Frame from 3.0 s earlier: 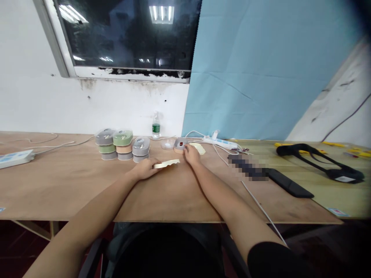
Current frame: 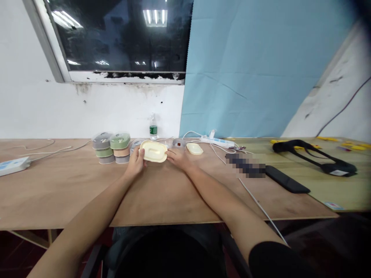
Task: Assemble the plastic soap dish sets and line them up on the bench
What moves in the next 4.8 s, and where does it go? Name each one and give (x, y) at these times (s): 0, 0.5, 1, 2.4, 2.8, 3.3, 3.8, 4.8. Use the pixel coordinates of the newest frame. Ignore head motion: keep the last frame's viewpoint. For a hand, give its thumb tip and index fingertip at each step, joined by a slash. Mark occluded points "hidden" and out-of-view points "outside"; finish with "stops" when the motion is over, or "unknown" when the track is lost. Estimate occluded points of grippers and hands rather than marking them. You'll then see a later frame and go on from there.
cream soap dish tray: (154, 151) (204, 134) (195, 146) stops
grey soap dish shell: (135, 146) (135, 146) (141, 148) (139, 149) (144, 149) (162, 166) (161, 167) (156, 168)
clear plastic lid: (136, 143) (136, 143) (140, 144) (139, 144) (144, 145) (162, 161) (161, 160) (149, 152)
left hand: (144, 149)/(145, 145) (142, 152)/(135, 144) (144, 154)/(133, 144) (143, 158)/(138, 146) (146, 157)/(142, 144) (163, 176)/(163, 161) (160, 169)/(159, 157) (137, 145)/(143, 148)
right hand: (167, 157)/(164, 154) (204, 144)/(204, 143) (200, 151)/(198, 149) (192, 152)/(196, 153) (198, 151)/(198, 149) (197, 148)/(198, 147) (166, 158)/(165, 150) (162, 159)/(159, 153)

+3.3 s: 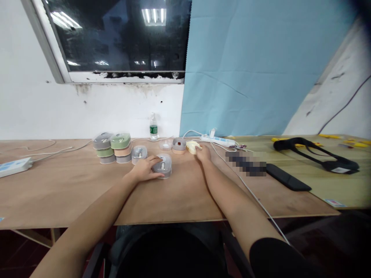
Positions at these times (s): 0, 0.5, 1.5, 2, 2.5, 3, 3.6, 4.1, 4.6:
clear plastic lid: (162, 161) (161, 160) (149, 151) (150, 147) (163, 144) stops
left hand: (163, 175)/(164, 160) (161, 168)/(160, 157) (138, 145)/(143, 148) (135, 143)/(140, 145) (153, 157)/(154, 154) (154, 159)/(155, 157) stops
right hand: (197, 147)/(199, 146) (166, 157)/(165, 149) (162, 158)/(160, 153) (161, 155)/(159, 152) (165, 147)/(164, 143) (164, 151)/(165, 143) (163, 151)/(166, 142) (163, 149)/(164, 145) (162, 146)/(159, 143)

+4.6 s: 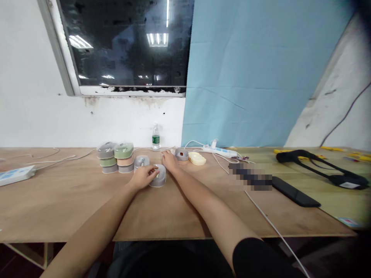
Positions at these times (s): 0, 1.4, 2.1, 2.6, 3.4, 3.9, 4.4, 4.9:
grey soap dish shell: (158, 175) (158, 175) (156, 166) (156, 161) (185, 140) (183, 149) (181, 152) (180, 151)
left hand: (159, 171)/(159, 169) (162, 185)/(162, 174) (154, 166)/(156, 165) (161, 173)/(158, 166) (159, 172)/(158, 167) (160, 175)/(160, 173) stops
right hand: (164, 156)/(162, 153) (167, 172)/(158, 167) (166, 162)/(163, 157) (165, 161)/(167, 166) (185, 152)/(186, 151) stops

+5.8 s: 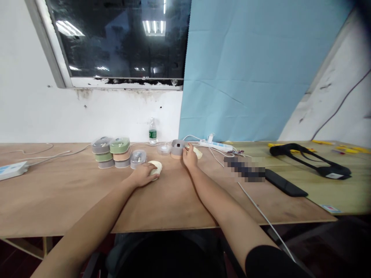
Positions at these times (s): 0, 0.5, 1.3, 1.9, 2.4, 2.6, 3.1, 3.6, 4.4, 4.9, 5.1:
cream soap dish tray: (155, 168) (157, 162) (150, 154) (211, 140) (196, 144) (192, 147) stops
left hand: (159, 175)/(159, 169) (157, 167)/(158, 164) (133, 148)/(144, 152) (151, 164)/(148, 159) (152, 166)/(148, 161) stops
right hand: (185, 149)/(188, 143) (170, 155)/(167, 147) (165, 158)/(161, 157) (204, 147)/(204, 146) (195, 153)/(194, 152) (196, 153)/(194, 151) (193, 150)/(195, 153) (198, 153)/(198, 152) (190, 153)/(195, 152) stops

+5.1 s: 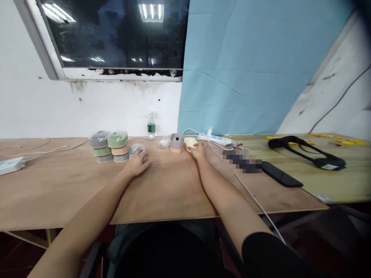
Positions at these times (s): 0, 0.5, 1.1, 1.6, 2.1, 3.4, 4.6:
grey soap dish shell: (137, 152) (142, 153) (147, 157) (148, 161) stops
clear plastic lid: (137, 148) (142, 149) (147, 153) (147, 151) (144, 146) (163, 141) (162, 141)
left hand: (151, 162)/(148, 155) (150, 162)/(146, 151) (151, 163)/(144, 150) (147, 153)/(142, 145) (131, 142)/(139, 152) (151, 157)/(151, 159) (152, 158)/(152, 160)
right hand: (188, 148)/(194, 146) (196, 139)/(199, 137) (153, 165)/(149, 154) (157, 157)/(155, 145) (158, 153)/(155, 149) (162, 151)/(163, 141) (162, 141)/(159, 139)

